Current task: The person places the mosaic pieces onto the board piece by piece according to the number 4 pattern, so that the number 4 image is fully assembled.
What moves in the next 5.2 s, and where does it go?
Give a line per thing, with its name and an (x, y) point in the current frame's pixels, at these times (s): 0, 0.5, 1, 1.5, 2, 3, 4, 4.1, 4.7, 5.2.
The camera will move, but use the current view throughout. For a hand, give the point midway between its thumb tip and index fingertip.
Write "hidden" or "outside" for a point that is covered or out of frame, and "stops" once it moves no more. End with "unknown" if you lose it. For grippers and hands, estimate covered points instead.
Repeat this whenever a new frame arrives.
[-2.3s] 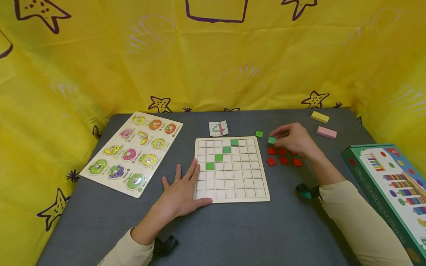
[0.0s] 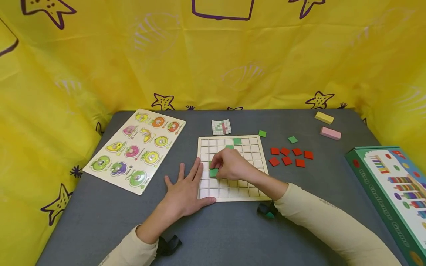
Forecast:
right hand: (213, 175) (213, 176) (213, 175) (213, 175) (221, 159) (257, 129) (261, 134) stops

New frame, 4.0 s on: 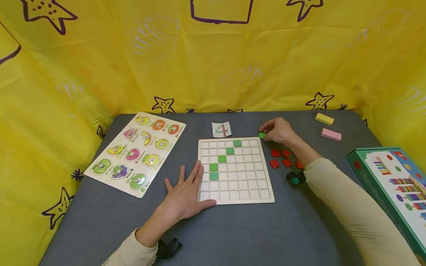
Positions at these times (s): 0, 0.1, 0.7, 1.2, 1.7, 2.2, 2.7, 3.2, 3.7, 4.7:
bright green square mosaic tile: (262, 135) (262, 135) (263, 135) (263, 135) (260, 137) (254, 143) (244, 150) (234, 159) (229, 165) (224, 174)
right hand: (261, 136) (261, 135) (262, 134) (262, 135) (258, 138) (253, 143) (242, 152) (232, 161) (225, 167) (223, 176)

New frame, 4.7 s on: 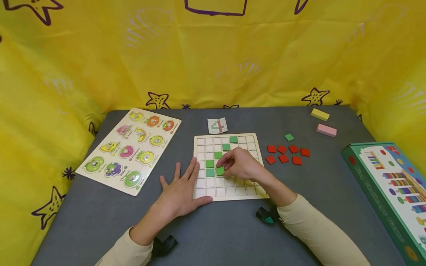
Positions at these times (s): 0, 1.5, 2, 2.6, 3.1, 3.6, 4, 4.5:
right hand: (219, 174) (224, 167) (242, 149) (266, 131) (287, 128) (289, 135) stops

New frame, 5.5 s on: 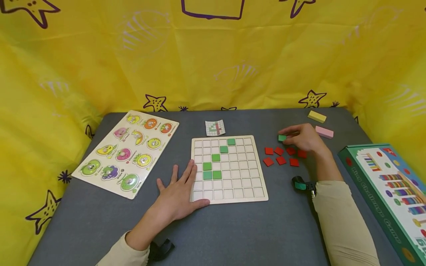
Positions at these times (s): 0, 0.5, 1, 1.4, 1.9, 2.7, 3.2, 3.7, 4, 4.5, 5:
green square mosaic tile: (282, 138) (268, 140) (252, 148) (237, 158) (229, 169) (226, 172) stops
right hand: (280, 138) (267, 140) (249, 148) (235, 160) (227, 171) (227, 175) (226, 176) (227, 176) (226, 176) (235, 161) (260, 148)

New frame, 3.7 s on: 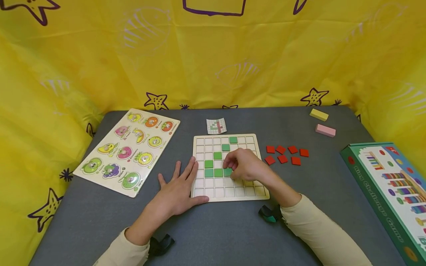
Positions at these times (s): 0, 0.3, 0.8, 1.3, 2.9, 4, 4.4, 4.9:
red square mosaic tile: (270, 149) (270, 149) hidden hidden (271, 149) (259, 146) (248, 147) (238, 147)
right hand: (228, 174) (228, 174) (236, 160) (262, 146) (270, 149) (257, 146) (248, 148) (238, 148)

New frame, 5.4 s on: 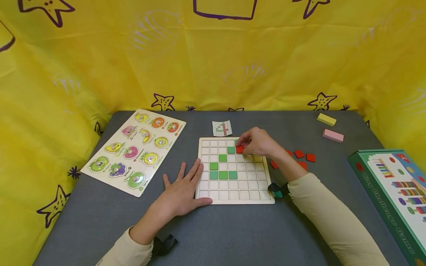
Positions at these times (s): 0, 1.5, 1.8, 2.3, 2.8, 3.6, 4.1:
right hand: (240, 150) (249, 151) (259, 154) (271, 160) (275, 164) (274, 164) (273, 159)

